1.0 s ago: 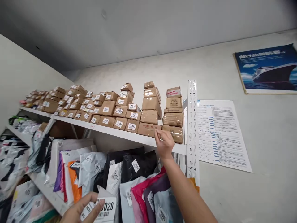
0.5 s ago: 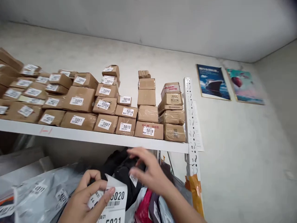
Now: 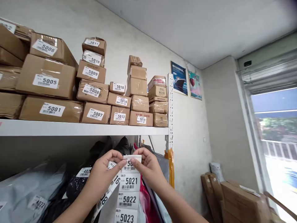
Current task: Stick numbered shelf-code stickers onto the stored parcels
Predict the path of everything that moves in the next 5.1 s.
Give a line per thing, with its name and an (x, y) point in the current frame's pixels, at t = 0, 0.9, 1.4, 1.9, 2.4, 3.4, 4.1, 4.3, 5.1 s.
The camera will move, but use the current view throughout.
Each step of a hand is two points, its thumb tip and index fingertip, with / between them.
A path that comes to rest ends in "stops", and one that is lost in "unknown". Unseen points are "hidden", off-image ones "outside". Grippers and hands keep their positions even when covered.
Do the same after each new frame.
long strip of numbered stickers: (129, 191) (138, 154) (139, 155) (138, 150) (142, 137) (139, 140) (140, 129) (136, 128) (132, 129)
white sticker 5020: (132, 164) (133, 120) (139, 103) stops
white sticker 5021: (130, 181) (135, 129) (137, 127) (138, 117) (137, 94) (138, 89) stops
white sticker 5022: (128, 200) (137, 139) (137, 138) (138, 127) (139, 103) (137, 105) (138, 74) stops
white sticker 5023: (126, 217) (138, 151) (138, 149) (137, 138) (140, 113) (139, 114) (141, 108) (139, 107) (131, 100)
white sticker 5024: hidden (141, 163) (141, 159) (139, 149) (141, 122) (139, 123) (139, 116) (137, 116) (132, 109)
white sticker 5025: hidden (141, 174) (141, 170) (139, 163) (141, 132) (139, 134) (140, 127) (137, 128) (132, 120)
white sticker 5026: hidden (143, 184) (141, 179) (140, 173) (143, 142) (139, 145) (140, 138) (136, 140) (132, 133)
white sticker 5027: hidden hidden hidden hidden (144, 154) (140, 156) hidden hidden (133, 146)
left hand: (127, 160)/(122, 157) (137, 130)/(127, 137) (137, 124)/(134, 133) (140, 114)/(136, 118) (141, 112)/(136, 114) (139, 108)/(136, 111) (139, 106)/(137, 111) (136, 105)/(134, 111) (130, 100)/(129, 106)
right hand: (131, 159)/(133, 158) (136, 113)/(136, 114) (141, 104)/(142, 101) (140, 114)/(141, 114) (140, 92)/(140, 93) (139, 103)/(140, 102) (142, 72)/(141, 72) (140, 74)/(141, 68) (134, 97)/(136, 98)

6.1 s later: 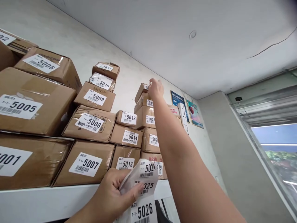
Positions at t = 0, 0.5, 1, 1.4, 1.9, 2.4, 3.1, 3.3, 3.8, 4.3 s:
long strip of numbered stickers: (143, 192) (140, 200) outside outside outside outside outside outside outside outside
white sticker 5024: (148, 168) (142, 164) (155, 219) outside (181, 168) (187, 171) stops
white sticker 5025: (145, 187) (142, 185) outside outside (198, 219) (205, 203) (202, 184) (189, 166) (182, 142) (179, 143)
white sticker 5026: (143, 211) (140, 214) outside outside outside outside (207, 203) (196, 179) (197, 176) (194, 174)
white sticker 5027: outside outside outside hidden outside outside outside (200, 197) (204, 196) (200, 193)
white sticker 5028: hidden hidden hidden hidden outside outside outside (210, 222) (214, 222) (210, 220)
left hand: (144, 182)/(141, 195) (138, 181)/(133, 197) (158, 219)/(152, 206) (184, 220)/outside outside (211, 219)/(205, 216) (203, 178)/(195, 189) (199, 177)/(190, 184) (203, 180)/(195, 194) (201, 179)/(192, 189)
right hand: (149, 84)/(149, 81) (157, 86)/(155, 85) outside/(159, 207) outside (184, 168)/(183, 168) (205, 189)/(193, 182) (203, 178)/(197, 176) (191, 158)/(189, 158) (179, 141)/(180, 136) (173, 144)/(181, 137)

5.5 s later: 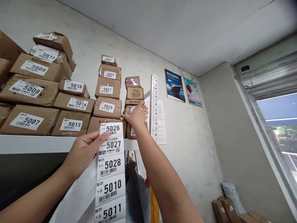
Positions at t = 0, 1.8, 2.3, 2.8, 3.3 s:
long strip of numbered stickers: (110, 172) hidden (124, 138) (122, 138) (119, 139)
white sticker 5026: (111, 129) (138, 99) (134, 102) stops
right hand: (123, 116)/(143, 101) (143, 96)/(143, 97) (137, 99)/(137, 100) (132, 99)/(130, 99) (133, 103)/(135, 99)

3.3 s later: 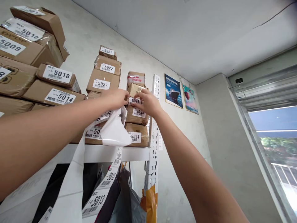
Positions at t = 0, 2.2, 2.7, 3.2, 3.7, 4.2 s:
long strip of numbered stickers: (111, 146) hidden hidden hidden (94, 184) hidden
right hand: (132, 103)/(134, 99) (140, 85)/(152, 81) (137, 85)/(151, 80) (131, 86)/(149, 82) (131, 87)/(151, 83) (119, 100)/(133, 90)

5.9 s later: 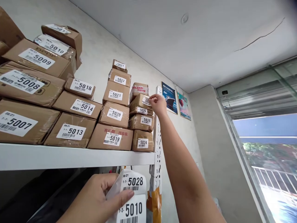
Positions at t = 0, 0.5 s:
long strip of numbered stickers: (131, 197) (117, 184)
white sticker 5028: (133, 182) (120, 158)
left hand: (135, 191)/(128, 203) (121, 160)/(124, 170)
right hand: (149, 100)/(149, 99) (141, 116)/(136, 114)

